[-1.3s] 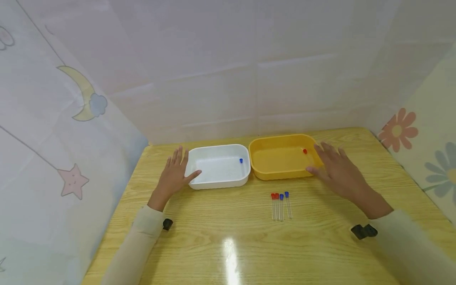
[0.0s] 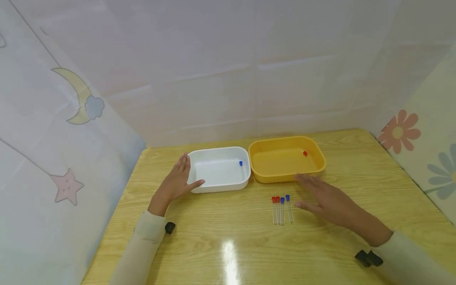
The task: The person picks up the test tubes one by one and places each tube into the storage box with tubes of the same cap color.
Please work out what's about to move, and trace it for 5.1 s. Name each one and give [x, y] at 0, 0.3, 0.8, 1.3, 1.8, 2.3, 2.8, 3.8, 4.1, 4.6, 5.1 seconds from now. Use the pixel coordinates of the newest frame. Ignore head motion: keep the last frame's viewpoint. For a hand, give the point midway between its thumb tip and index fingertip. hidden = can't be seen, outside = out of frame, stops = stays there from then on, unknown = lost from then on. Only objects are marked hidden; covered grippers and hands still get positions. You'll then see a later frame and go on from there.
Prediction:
clear test tube with blue cap: [289, 208] [289, 208] [289, 208] [289, 208] [289, 208] [289, 208] [290, 209] [290, 207] [288, 206] [284, 204] [279, 199]
right hand: [301, 191] [298, 195] [294, 202] [293, 207] [293, 207] [293, 208] [293, 208] [293, 206] [292, 205] [287, 204] [283, 199]

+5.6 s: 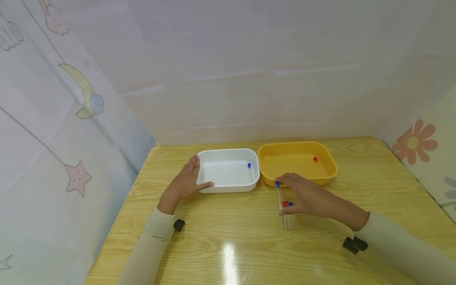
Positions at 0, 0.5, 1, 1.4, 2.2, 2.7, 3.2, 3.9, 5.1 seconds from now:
clear test tube with blue cap: [279, 196] [270, 189] [260, 183] [254, 179] [248, 174] [246, 172] [242, 170] [239, 168] [234, 170]
right hand: [282, 198] [272, 191] [262, 185] [258, 180] [251, 176] [249, 174] [245, 172] [242, 169] [237, 172]

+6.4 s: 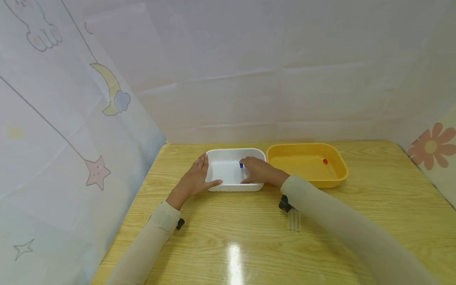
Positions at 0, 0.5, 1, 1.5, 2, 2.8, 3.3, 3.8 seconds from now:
right hand: [245, 175] [245, 176] [247, 177] [247, 178] [245, 176] [247, 172] [258, 171] [268, 178]

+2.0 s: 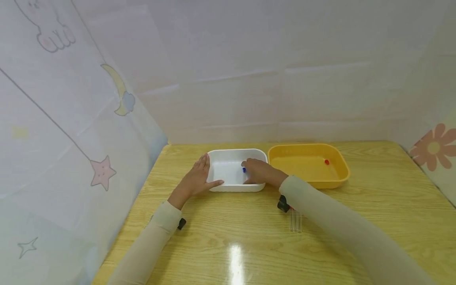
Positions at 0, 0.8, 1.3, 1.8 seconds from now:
right hand: [247, 177] [249, 173] [259, 172] [270, 178]

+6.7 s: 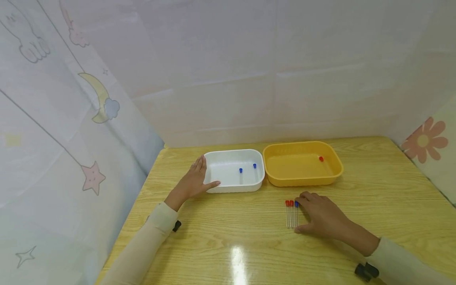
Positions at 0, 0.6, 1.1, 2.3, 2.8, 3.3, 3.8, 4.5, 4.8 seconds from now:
clear test tube with blue cap: [296, 215] [296, 214] [296, 213] [290, 210] [283, 209] [280, 209] [275, 209] [271, 207] [269, 206]
right hand: [300, 216] [300, 215] [300, 213] [294, 210] [287, 209] [284, 209] [280, 208] [275, 206] [274, 205]

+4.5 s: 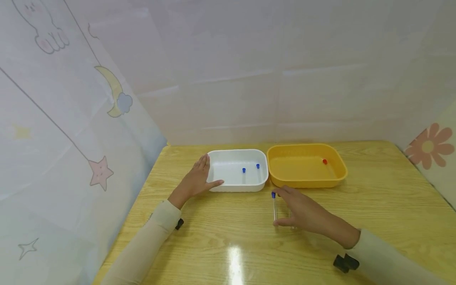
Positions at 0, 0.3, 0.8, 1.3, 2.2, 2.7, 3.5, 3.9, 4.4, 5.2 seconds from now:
clear test tube with blue cap: [274, 207] [273, 206] [269, 203] [266, 201] [264, 196] [261, 194] [259, 186] [257, 183] [255, 179] [249, 176]
right hand: [278, 207] [277, 206] [273, 205] [269, 201] [268, 196] [265, 195] [262, 186] [261, 183] [259, 180] [253, 177]

